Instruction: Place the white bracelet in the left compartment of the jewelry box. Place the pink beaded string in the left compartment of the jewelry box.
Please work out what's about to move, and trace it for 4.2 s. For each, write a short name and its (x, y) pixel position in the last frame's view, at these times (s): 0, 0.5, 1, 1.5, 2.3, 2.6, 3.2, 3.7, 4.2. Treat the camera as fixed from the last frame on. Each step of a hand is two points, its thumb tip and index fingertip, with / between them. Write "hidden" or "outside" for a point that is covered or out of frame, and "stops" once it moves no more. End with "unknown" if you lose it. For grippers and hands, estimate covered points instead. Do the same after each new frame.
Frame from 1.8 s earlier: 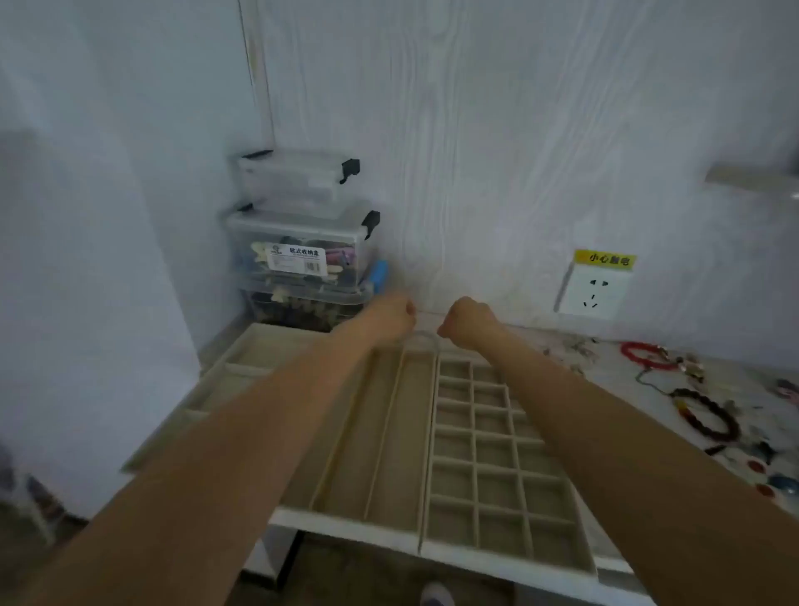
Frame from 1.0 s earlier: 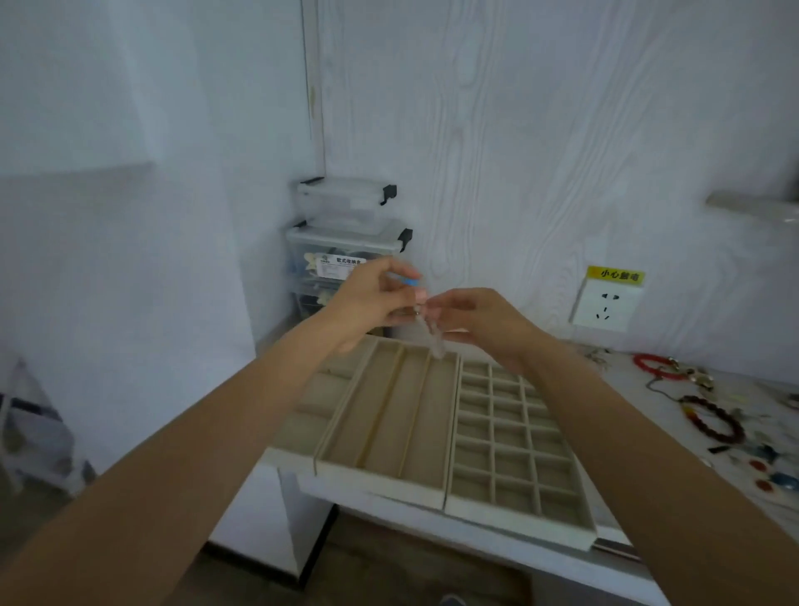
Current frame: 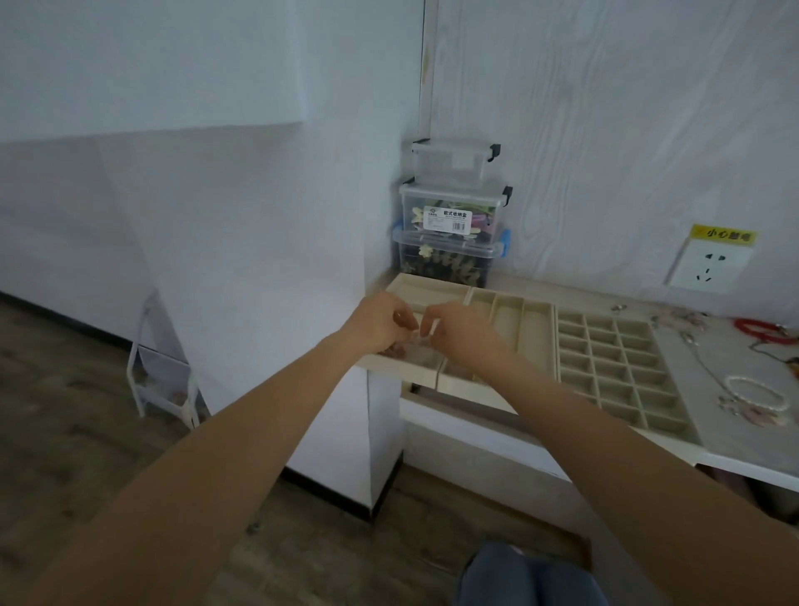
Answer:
white pearl bracelet: (755, 394) (755, 394) (755, 394) (755, 394) (755, 394) (755, 394) (760, 396) (721, 321) (441, 301)
left hand: (414, 335)/(415, 327) (402, 340)/(410, 337) (406, 336)/(415, 333) (404, 335)/(422, 335) (425, 331)/(440, 317) (575, 310)/(580, 290) (734, 378)/(715, 373) (709, 299)/(715, 301) (428, 283)/(441, 281)
right hand: (432, 333)/(421, 332) (425, 339)/(419, 341) (436, 329)/(438, 327) (442, 331)/(442, 330) (463, 322)/(454, 324) (617, 333)/(603, 335) (777, 400)/outside (726, 304)/(730, 303) (457, 310)/(449, 314)

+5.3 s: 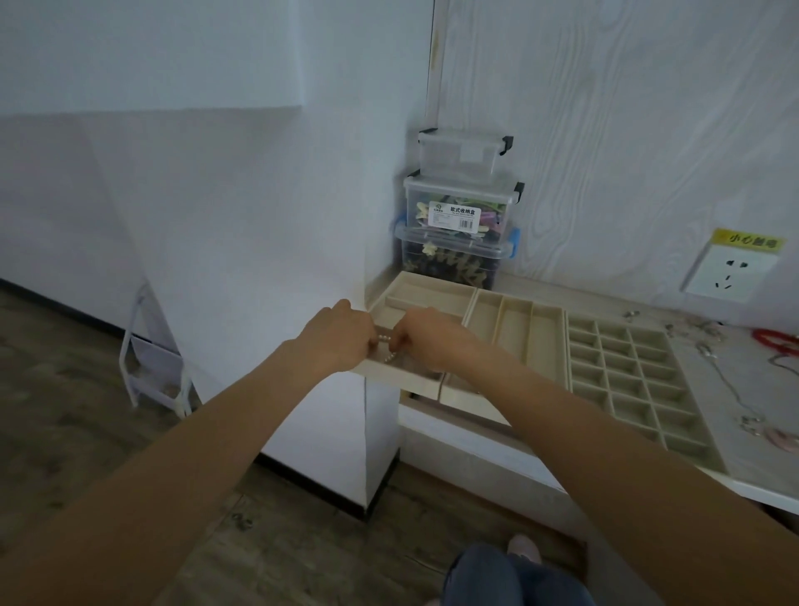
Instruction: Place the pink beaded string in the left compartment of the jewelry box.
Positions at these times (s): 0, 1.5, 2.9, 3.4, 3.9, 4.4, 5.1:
pale pink beaded charm bracelet: (693, 331) (693, 331) (629, 284) (435, 286) (402, 298) (400, 293) (409, 324)
left hand: (362, 333)/(373, 343) (705, 309)/(709, 308) (640, 253)/(648, 249) (433, 259)/(442, 258) (405, 268)/(412, 269) (406, 266)/(412, 263) (401, 297)/(404, 288)
right hand: (401, 344)/(388, 344) (740, 338)/(720, 319) (623, 286)/(615, 280) (465, 283)/(463, 292) (428, 293)/(433, 302) (429, 292)/(422, 296) (425, 317)/(424, 324)

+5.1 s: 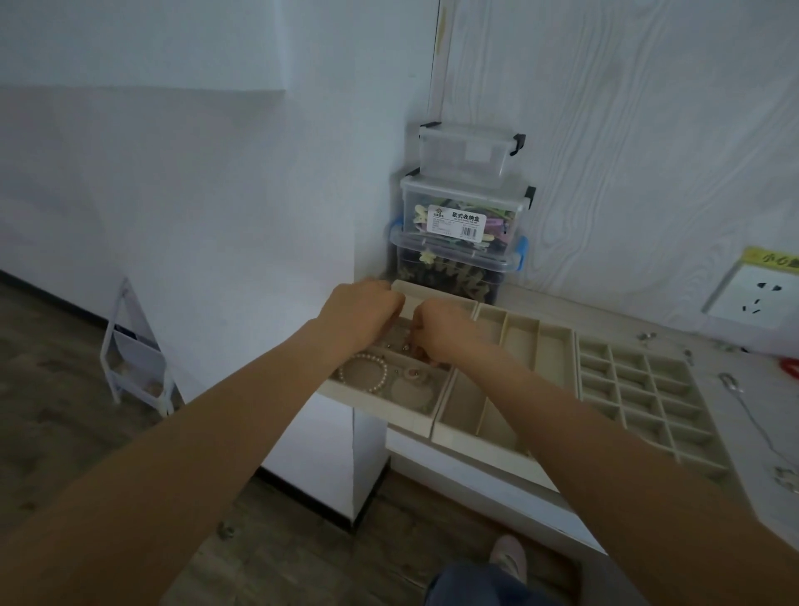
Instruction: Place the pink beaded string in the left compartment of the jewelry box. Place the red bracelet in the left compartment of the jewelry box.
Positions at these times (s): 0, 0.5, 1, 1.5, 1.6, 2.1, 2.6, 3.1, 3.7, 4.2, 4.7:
pale pink beaded charm bracelet: (402, 341) (409, 342) (404, 337) (403, 336) (401, 335) (402, 337) (392, 336) (382, 335) stops
thin silver bangle: (663, 345) (663, 345) (663, 345) (663, 345) (663, 345) (663, 345) (663, 345) (663, 345) (661, 347) (663, 290) (477, 313)
left hand: (393, 312)/(397, 301) (394, 340)/(396, 334) (390, 340)/(388, 334) (388, 340)/(385, 337) (388, 338)/(387, 337) (392, 337)/(388, 327) (412, 317)/(416, 313) (683, 310)/(682, 314) (656, 338)/(631, 327) (654, 268)/(652, 255) (467, 300)/(476, 293)
right hand: (419, 336)/(418, 343) (435, 323)/(425, 317) (429, 324)/(419, 322) (418, 329)/(414, 328) (418, 322)/(415, 324) (433, 326)/(422, 326) (445, 316)/(439, 309) (730, 328)/(712, 328) (686, 347)/(685, 345) (677, 298)/(688, 281) (497, 314)/(490, 313)

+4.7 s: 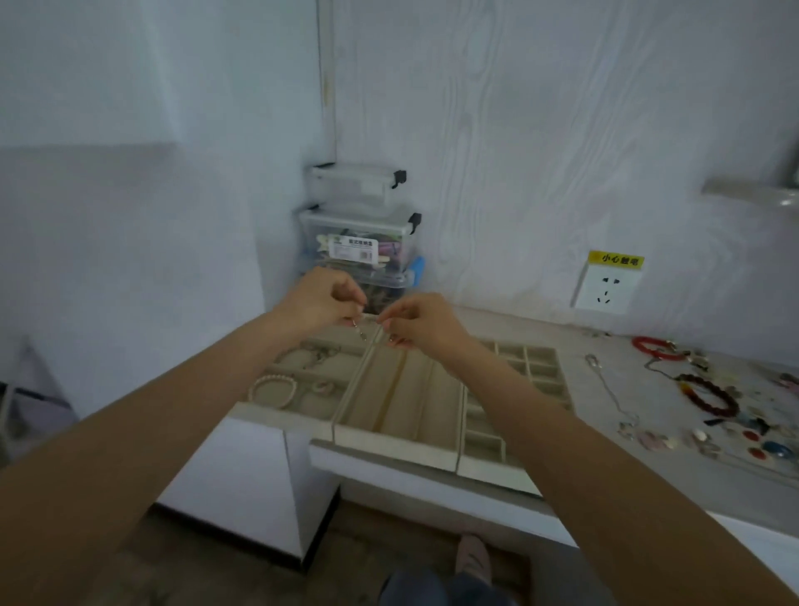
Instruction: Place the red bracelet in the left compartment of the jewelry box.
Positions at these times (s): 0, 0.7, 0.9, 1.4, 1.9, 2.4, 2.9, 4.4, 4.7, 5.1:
thin silver bangle: (367, 325) (337, 349) (339, 355) (337, 361) stops
red beaded bracelet: (659, 349) (659, 349) (659, 349) (659, 349) (659, 349) (659, 349) hidden (564, 294) (428, 293) (342, 312)
left hand: (360, 314)/(364, 307) (326, 347)/(329, 342) (329, 352)/(336, 348) (320, 365)/(325, 364) (322, 351)/(331, 347) (362, 335)/(364, 326) (585, 313)/(582, 316) (564, 264)/(567, 264) (422, 274)/(435, 268) (325, 303)/(337, 300)
right hand: (385, 324)/(381, 323) (350, 344)/(346, 339) (350, 354)/(347, 352) (354, 350)/(356, 349) (354, 348)/(355, 352) (392, 328)/(394, 335) (621, 326)/(614, 310) (585, 304)/(582, 304) (451, 316)/(445, 305) (364, 306)/(360, 298)

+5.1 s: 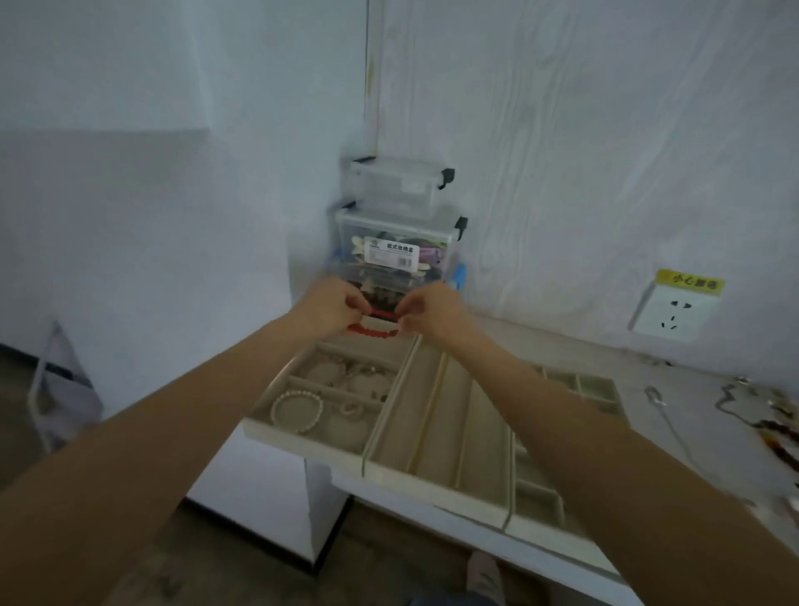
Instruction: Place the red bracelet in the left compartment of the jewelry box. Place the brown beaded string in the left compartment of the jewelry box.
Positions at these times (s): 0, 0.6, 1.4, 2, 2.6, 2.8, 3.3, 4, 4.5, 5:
red beaded bracelet: (376, 324) (351, 336) (356, 337) (358, 340) (358, 339) (354, 340) (361, 342) stops
dark brown beaded bracelet: (782, 444) hidden hidden hidden hidden hidden hidden hidden (795, 449) outside
left hand: (357, 313)/(371, 311) (342, 320)/(331, 331) (337, 320)/(352, 322) (344, 325)/(354, 326) (342, 326)/(346, 331) (336, 325)/(340, 329) (356, 316)/(357, 316) (674, 354)/(668, 358) outside/(749, 429) outside
right hand: (400, 319)/(395, 310) (363, 321)/(349, 325) (380, 324)/(371, 331) (369, 338)/(366, 322) (373, 334)/(372, 342) (368, 334)/(361, 337) (373, 321)/(362, 321) (713, 388)/(695, 370) outside outside

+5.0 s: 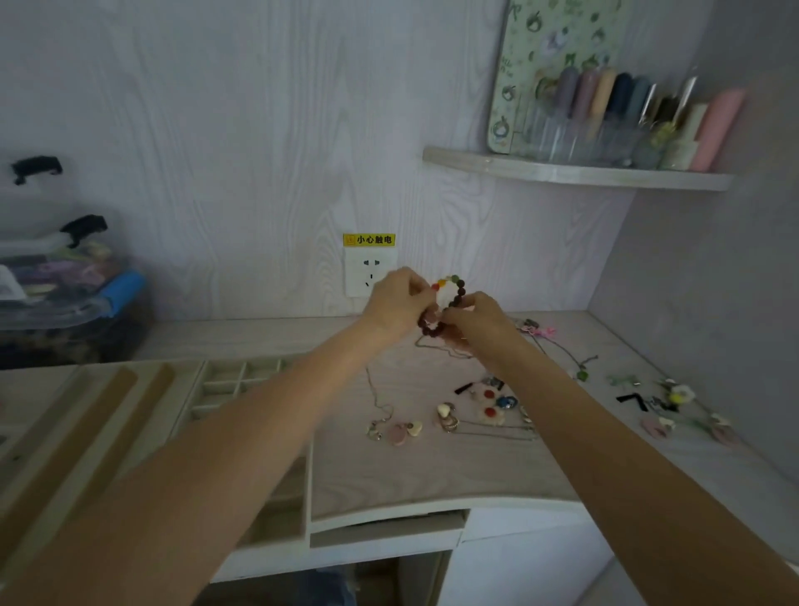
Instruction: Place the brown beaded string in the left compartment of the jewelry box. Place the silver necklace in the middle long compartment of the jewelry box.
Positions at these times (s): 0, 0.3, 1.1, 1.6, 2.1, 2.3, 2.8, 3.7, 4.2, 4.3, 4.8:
dark brown beaded bracelet: (442, 306) (304, 296) (10, 391) (23, 403) (18, 404) (20, 404) (14, 403) (24, 400) stops
left hand: (431, 290)/(431, 299) (290, 267)/(281, 259) outside/(12, 383) outside outside outside outside/(5, 373) (327, 339)/(340, 335) (356, 338)/(356, 346) (361, 337)/(356, 340) (369, 336)/(368, 340)
right hand: (443, 314)/(449, 306) (315, 303)/(306, 301) (28, 371)/(28, 360) (44, 373)/(48, 374) (28, 381)/(35, 374) (33, 384)/(35, 373) (29, 380)/(42, 375) (371, 353)/(365, 339) (371, 346)/(374, 343) (365, 349)/(377, 341) (372, 353)/(369, 351)

